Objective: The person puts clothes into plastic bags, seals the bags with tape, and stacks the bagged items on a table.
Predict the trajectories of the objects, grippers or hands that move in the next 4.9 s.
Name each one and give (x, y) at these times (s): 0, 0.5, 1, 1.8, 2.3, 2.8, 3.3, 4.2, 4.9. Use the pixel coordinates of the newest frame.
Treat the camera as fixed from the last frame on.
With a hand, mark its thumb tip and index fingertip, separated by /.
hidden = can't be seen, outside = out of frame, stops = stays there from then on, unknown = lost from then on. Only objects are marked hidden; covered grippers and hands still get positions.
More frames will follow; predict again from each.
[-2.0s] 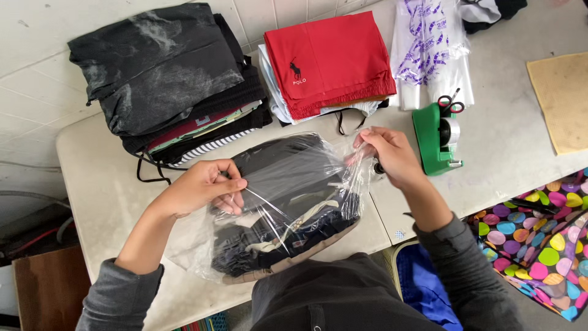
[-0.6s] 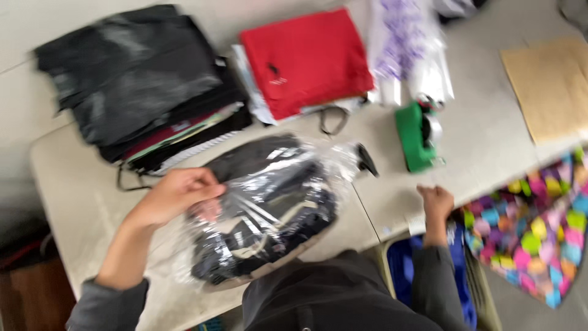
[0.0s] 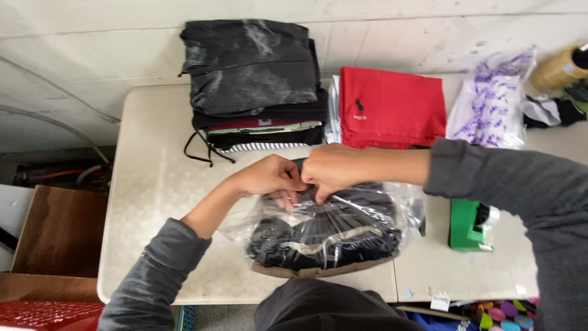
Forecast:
clear plastic bag of folded clothes: (325, 225) (322, 214) (325, 212) (311, 210) (303, 207) (321, 207) (326, 221) (333, 209) (326, 217)
left hand: (306, 191)/(301, 192) (303, 185)/(298, 186) (297, 176)/(299, 181) (177, 192)/(189, 188) (203, 192)/(211, 192) (207, 191)/(207, 192) (224, 185)/(229, 195) (225, 180)/(228, 192) (359, 129)/(362, 129)
right hand: (319, 209)/(318, 192) (320, 193)/(307, 148) (323, 132)/(313, 136) (500, 236)/(514, 240) (479, 258)/(490, 261) (461, 249)/(468, 267) (279, 208)/(290, 185) (283, 158)/(281, 165) (426, 165)/(426, 152)

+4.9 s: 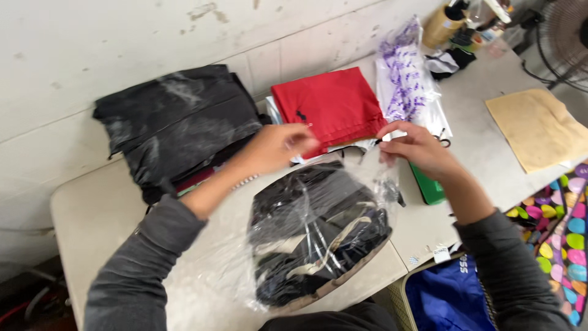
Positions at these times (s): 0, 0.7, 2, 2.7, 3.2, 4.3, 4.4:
clear plastic bag of folded clothes: (319, 234) (305, 229) (299, 235) (305, 226) (303, 224) (319, 228) (317, 240)
left hand: (317, 146)/(317, 143) (398, 196)/(378, 178) (396, 204)/(368, 178) (414, 197)/(382, 172) (415, 193)/(380, 170) (210, 255)/(216, 256) (203, 255)/(215, 257)
right hand: (383, 151)/(377, 140) (387, 143)/(387, 132) (442, 202)/(445, 209) (346, 184)/(349, 161) (327, 166)/(321, 157) (331, 136)/(333, 136) (275, 228)/(257, 218)

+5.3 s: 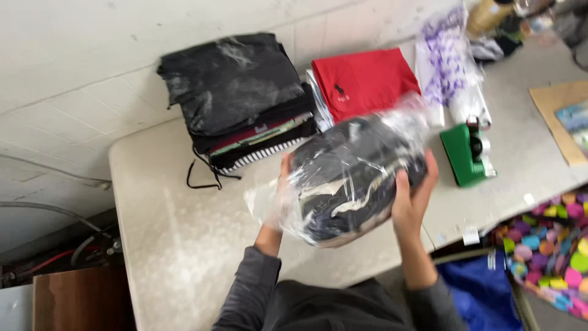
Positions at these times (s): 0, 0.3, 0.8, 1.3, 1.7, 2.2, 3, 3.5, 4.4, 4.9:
clear plastic bag of folded clothes: (354, 179) (354, 189) (362, 192) (371, 208) (368, 202) (355, 192) (357, 188) (359, 184) (329, 192) (352, 185)
left hand: (286, 159)/(295, 155) (302, 238)/(293, 218) (374, 288)/(375, 284) (393, 267)/(396, 272) (388, 275)/(389, 272) (378, 252)/(376, 249) (375, 263)/(372, 251) (367, 249)/(361, 252) (332, 256)/(328, 259) (366, 251)/(363, 256)
right hand: (402, 176)/(430, 158) (405, 156)/(419, 130) (411, 290)/(399, 289) (401, 308)/(400, 290) (406, 299)/(402, 308) (393, 242)/(397, 244) (384, 254)/(381, 235) (476, 178)/(477, 170) (480, 189)/(489, 203) (464, 180)/(505, 187)

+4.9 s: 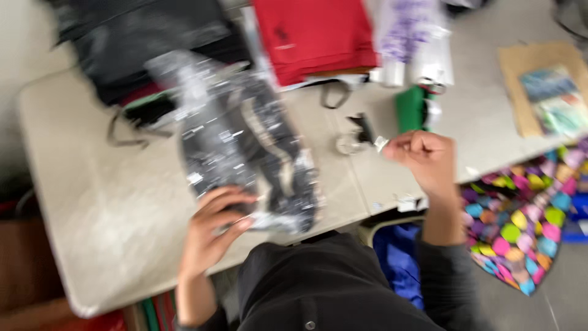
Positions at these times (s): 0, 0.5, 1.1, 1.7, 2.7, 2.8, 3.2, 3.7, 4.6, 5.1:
clear plastic bag of folded clothes: (248, 152) (242, 149) (243, 155) (245, 156) (236, 148) (238, 148) (245, 150) (246, 150) (251, 161) (289, 161)
left hand: (250, 226)/(251, 230) (256, 227)/(256, 227) (251, 222)/(246, 218) (218, 236)/(229, 212) (201, 86)/(199, 88) (197, 83)/(196, 83) (218, 93)/(215, 85) (218, 90)/(213, 69) (216, 115)/(211, 105) (237, 119)/(241, 111)
right hand: (387, 154)/(424, 166) (268, 231)/(276, 215) (264, 198)/(273, 188) (258, 176)/(252, 150) (209, 65)/(186, 64) (209, 68)/(205, 75) (214, 79)/(229, 66) (219, 79)/(222, 65) (223, 106)/(217, 105) (445, 137)/(463, 129)

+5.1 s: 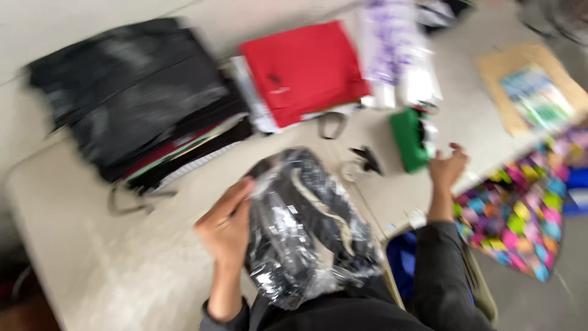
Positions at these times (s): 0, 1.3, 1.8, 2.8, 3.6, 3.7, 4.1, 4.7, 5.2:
clear plastic bag of folded clothes: (311, 228) (352, 221) (331, 235) (299, 231) (331, 195) (331, 192) (246, 240) (273, 252) (282, 243)
left hand: (249, 195)/(254, 189) (298, 183)/(303, 190) (279, 189)/(285, 204) (245, 199)/(254, 188) (253, 210)/(270, 216) (239, 212)/(257, 218) (240, 185)/(219, 173) (317, 243)/(313, 211) (318, 239)/(314, 207)
right hand: (439, 152)/(455, 143) (415, 162)/(427, 176) (291, 184)/(316, 201) (279, 217)/(297, 229) (354, 182)/(359, 164) (379, 183)/(376, 171) (313, 297)/(308, 294) (432, 151)/(428, 155) (427, 174)/(433, 189)

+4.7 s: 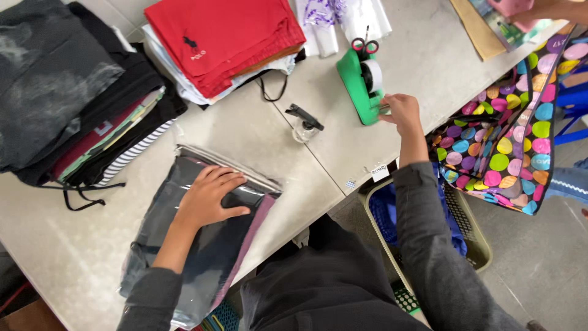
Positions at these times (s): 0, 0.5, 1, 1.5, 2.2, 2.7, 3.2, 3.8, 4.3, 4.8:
clear plastic bag of folded clothes: (202, 234) (200, 230) (194, 222) (195, 224) (194, 233) (200, 231) (198, 229) (201, 230) (203, 231) (205, 235)
strip of clear tape: hidden (386, 119) (335, 185) (291, 178) (295, 185) (263, 187) hidden hidden hidden hidden
left hand: (252, 218)/(246, 186) (251, 214)/(245, 182) (290, 182)/(286, 171) (295, 153)/(284, 169) (290, 200)/(286, 199) (303, 231)/(287, 195) (278, 178)/(249, 173) (199, 147)/(195, 173) (236, 154)/(220, 167) (240, 160)/(224, 147)
right hand: (385, 98)/(382, 103) (383, 125)/(390, 140) (336, 187)/(344, 196) (297, 184)/(311, 190) (298, 182)/(314, 180) (249, 176)/(254, 176) (279, 151)/(279, 146) (401, 100)/(398, 97) (400, 130)/(398, 125) (420, 106)/(424, 108)

